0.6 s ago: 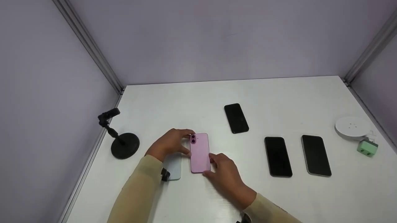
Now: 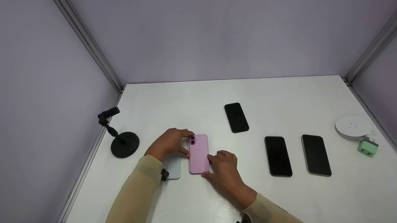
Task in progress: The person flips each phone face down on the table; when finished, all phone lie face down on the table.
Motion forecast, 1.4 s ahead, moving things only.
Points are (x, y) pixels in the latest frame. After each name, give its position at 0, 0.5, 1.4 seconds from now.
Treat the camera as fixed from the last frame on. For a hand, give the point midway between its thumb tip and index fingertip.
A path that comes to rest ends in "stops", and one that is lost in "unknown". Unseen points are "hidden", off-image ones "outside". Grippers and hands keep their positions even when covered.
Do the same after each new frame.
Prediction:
pink phone: (199, 154) (198, 159) (198, 163)

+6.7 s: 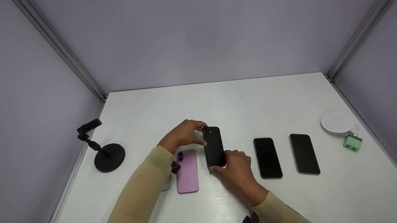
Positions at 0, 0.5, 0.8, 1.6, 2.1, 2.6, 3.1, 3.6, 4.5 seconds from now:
black phone: hidden (216, 162) (219, 165) (219, 172) (219, 175) (224, 182) stops

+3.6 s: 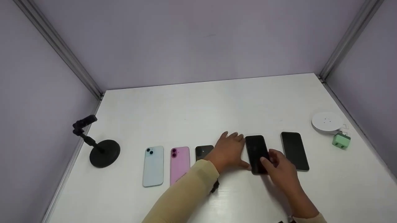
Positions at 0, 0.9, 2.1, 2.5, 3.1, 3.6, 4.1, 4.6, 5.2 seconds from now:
pink phone: (257, 155) (254, 155) (247, 162) (247, 164) (241, 162) (237, 163) stops
left hand: (248, 151) (248, 152) (244, 145) (241, 149) (233, 149) (229, 150) (226, 150) (226, 152) (240, 142)
right hand: (265, 152) (259, 159) (246, 172) (246, 176) (245, 173) (244, 173) (241, 172) (241, 172) (253, 164)

